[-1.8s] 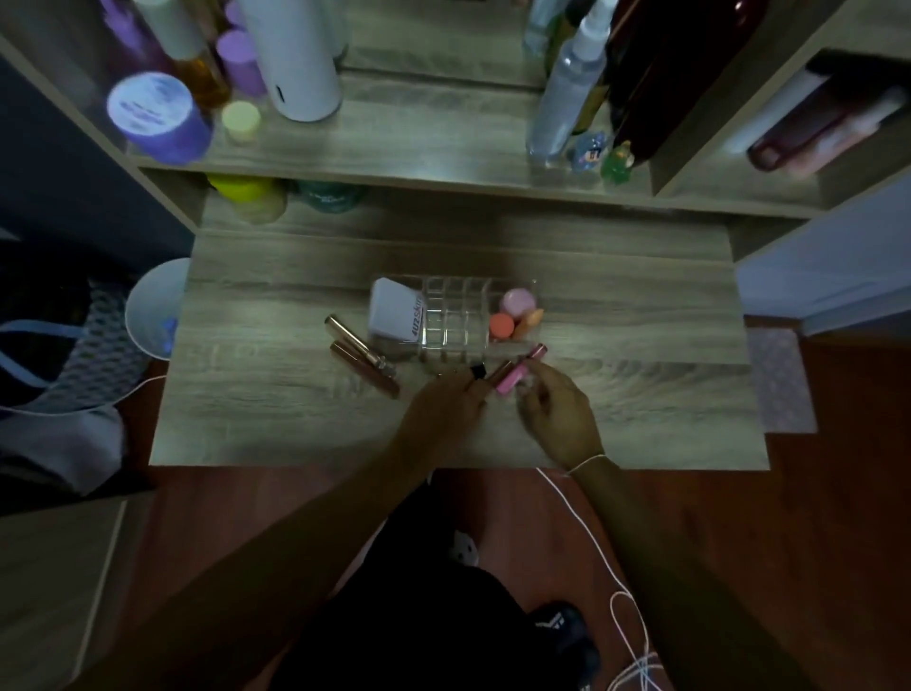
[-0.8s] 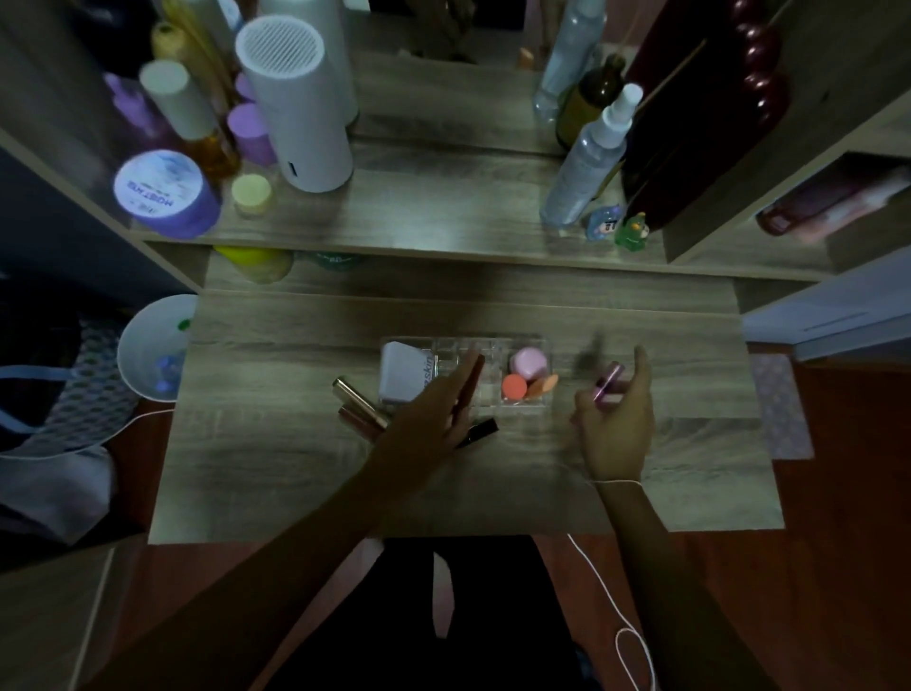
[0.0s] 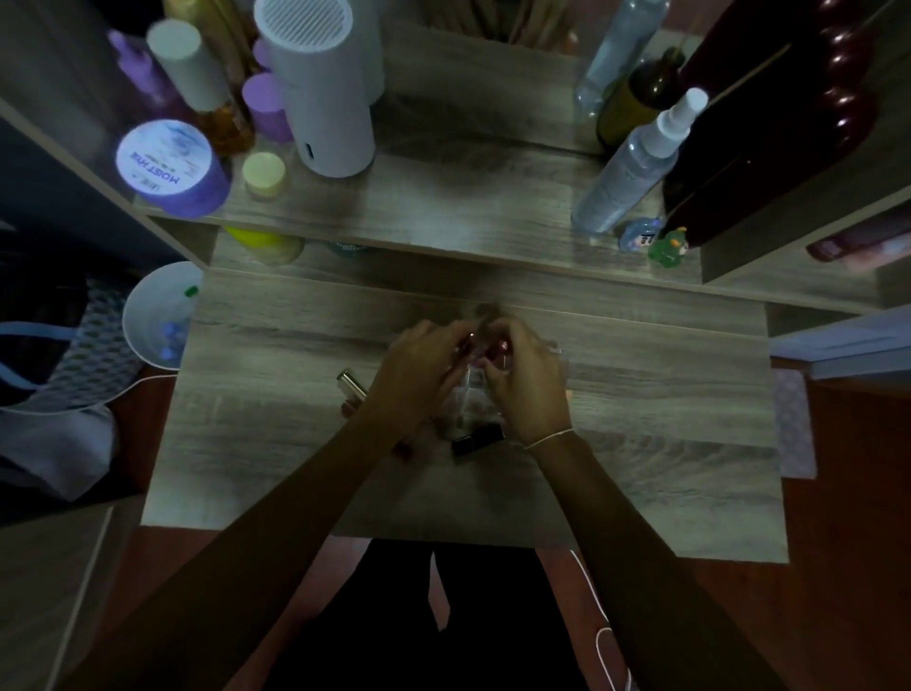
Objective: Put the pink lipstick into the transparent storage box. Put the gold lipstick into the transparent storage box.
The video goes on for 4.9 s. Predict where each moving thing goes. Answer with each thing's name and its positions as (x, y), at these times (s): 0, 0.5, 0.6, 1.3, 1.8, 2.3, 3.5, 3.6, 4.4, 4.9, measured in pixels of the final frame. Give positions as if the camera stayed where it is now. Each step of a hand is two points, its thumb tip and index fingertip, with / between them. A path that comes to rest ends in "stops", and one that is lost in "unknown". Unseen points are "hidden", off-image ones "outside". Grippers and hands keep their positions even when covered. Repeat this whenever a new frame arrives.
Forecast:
gold lipstick: (357, 390) (357, 390) (357, 390) (357, 390) (357, 390) (357, 390) (407, 422) (422, 412) (535, 364) (525, 354)
reddish-brown lip gloss tube: (376, 430) (376, 430) (376, 430) (376, 430) (376, 430) (376, 430) (302, 397) (310, 375) (447, 373) (451, 369)
left hand: (466, 360)/(470, 329) (452, 358)/(448, 333) (452, 362)/(448, 341) (450, 373)/(434, 334) (399, 377)/(386, 342) (357, 414)/(342, 397) (314, 385)/(313, 363) (323, 365)/(322, 339) (460, 380)/(459, 363) (463, 381)/(463, 360)
right hand: (481, 362)/(490, 332) (472, 368)/(480, 333) (473, 365)/(482, 331) (478, 359)/(482, 322) (478, 369)/(495, 320) (421, 439)/(419, 433) (395, 433)/(411, 423) (418, 425)/(433, 410) (539, 374)/(552, 354) (516, 362)/(523, 345)

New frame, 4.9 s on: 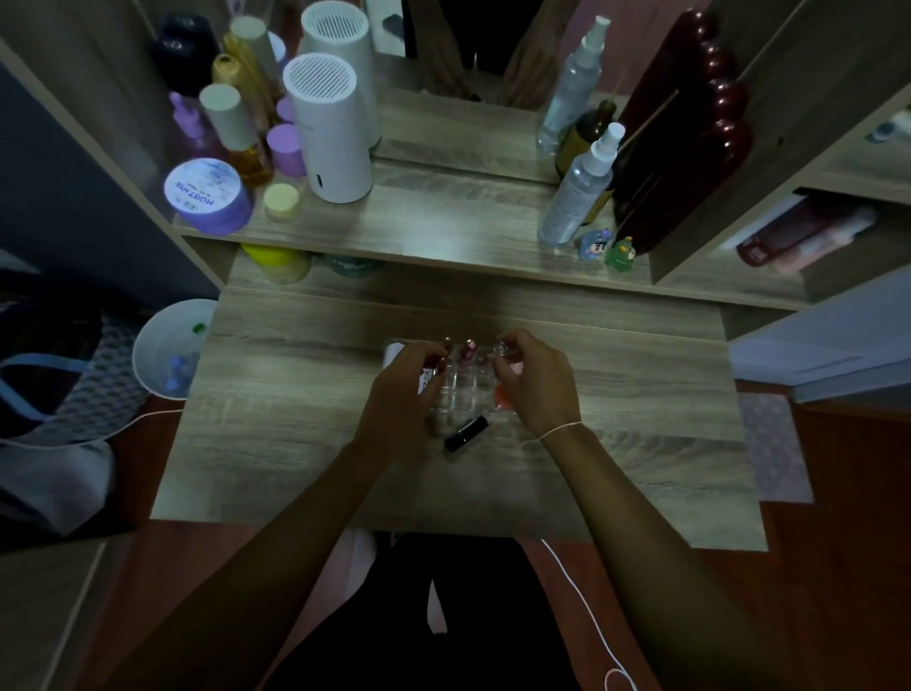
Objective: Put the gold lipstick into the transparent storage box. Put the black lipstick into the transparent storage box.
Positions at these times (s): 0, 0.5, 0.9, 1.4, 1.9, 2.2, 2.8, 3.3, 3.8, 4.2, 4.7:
black lipstick: (465, 433) (465, 433) (465, 433) (465, 433) (461, 456) (477, 419) (473, 375) (473, 378) (469, 377) stops
left hand: (446, 373)/(446, 356) (444, 376)/(436, 355) (447, 375)/(437, 353) (429, 429)/(427, 392) (434, 463)/(428, 418) stops
right hand: (493, 358)/(498, 343) (486, 352)/(493, 338) (486, 354)/(495, 334) (478, 444)/(469, 427) (469, 467)/(467, 443) (469, 429)/(477, 415) (467, 387)/(470, 369) (474, 391)/(470, 369) (471, 389)/(470, 362) stops

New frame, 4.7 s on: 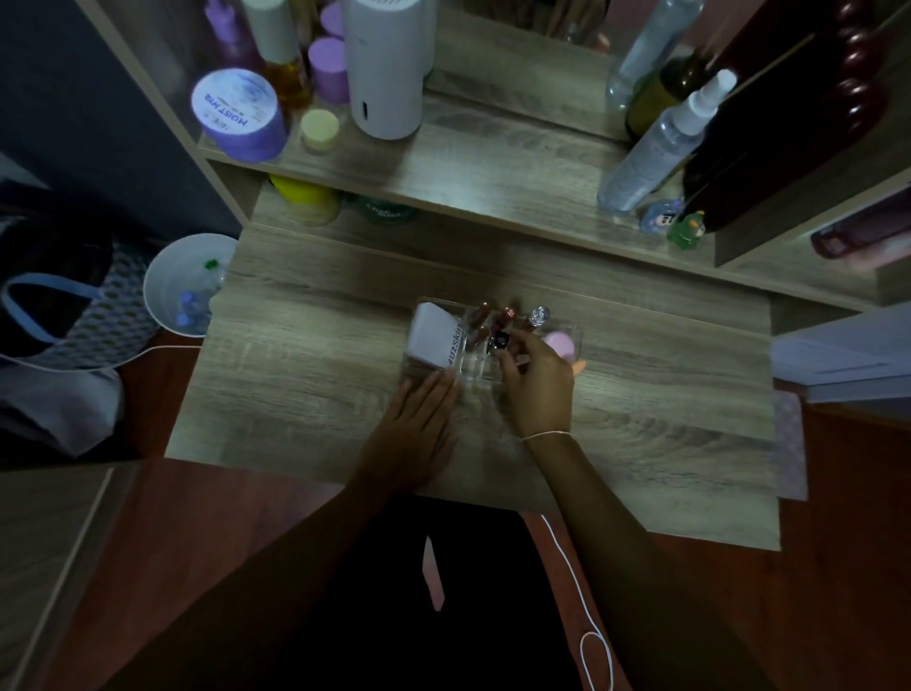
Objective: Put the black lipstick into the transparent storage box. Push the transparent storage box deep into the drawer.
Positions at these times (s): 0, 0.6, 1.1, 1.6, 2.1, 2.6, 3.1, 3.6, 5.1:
transparent storage box: (490, 342) (490, 342) (490, 342) (490, 342) (490, 342) (490, 342) (490, 342) (521, 341) (653, 351)
pink lipstick: (505, 318) (505, 318) (505, 318) (505, 318) (505, 318) (505, 318) (505, 318) (536, 314) (690, 328)
gold lipstick: (537, 318) (537, 318) (537, 318) (537, 318) (537, 318) (537, 318) (537, 318) (562, 320) (724, 333)
black lipstick: (500, 342) (499, 341) (499, 339) (497, 341) (497, 342) (497, 342) (497, 342) (526, 338) (667, 351)
brown lip gloss tube: (481, 312) (481, 312) (481, 312) (481, 312) (481, 312) (481, 312) (481, 312) (509, 310) (661, 323)
reddish-brown lip gloss tube: (480, 332) (480, 332) (480, 332) (480, 332) (480, 332) (480, 332) (480, 332) (512, 331) (673, 339)
left hand: (455, 431)/(455, 382) (455, 431)/(454, 384) (453, 431)/(455, 383) (454, 431)/(455, 382) (430, 404)/(411, 354) (434, 401)/(400, 348) (435, 405)/(400, 356) (460, 409)/(428, 359) (593, 417)/(569, 359)
right hand: (500, 354)/(509, 334) (506, 351)/(510, 332) (507, 350)/(509, 331) (513, 354)/(514, 339) (532, 428)/(550, 400) (522, 430)/(563, 393) (524, 427)/(564, 389) (552, 419)/(591, 383) (685, 424)/(726, 396)

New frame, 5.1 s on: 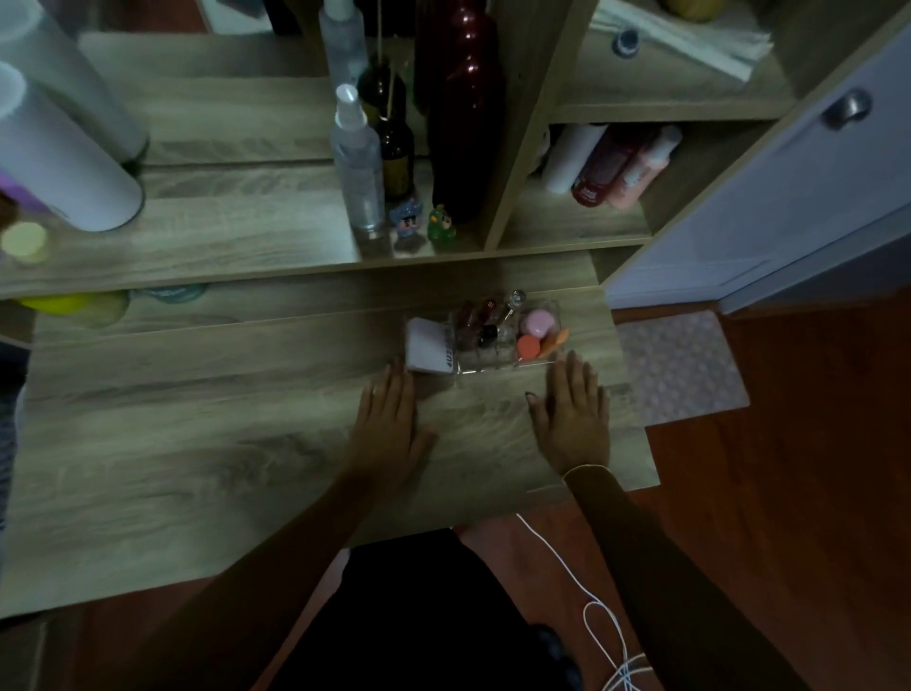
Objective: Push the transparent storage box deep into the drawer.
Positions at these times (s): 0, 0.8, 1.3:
transparent storage box: (484, 338) (510, 320) (509, 320)
pink lipstick: (487, 311) (513, 291) (514, 292)
gold lipstick: (511, 308) (539, 287) (540, 288)
black lipstick: (488, 335) (514, 314) (513, 316)
brown lip gloss tube: (465, 313) (493, 293) (493, 293)
reddish-brown lip gloss tube: (470, 328) (495, 310) (494, 312)
left hand: (434, 423)/(405, 372) (463, 398)/(435, 350) (463, 397)/(433, 350)
right hand: (533, 396)/(563, 358) (556, 378)/(584, 341) (556, 381)/(586, 347)

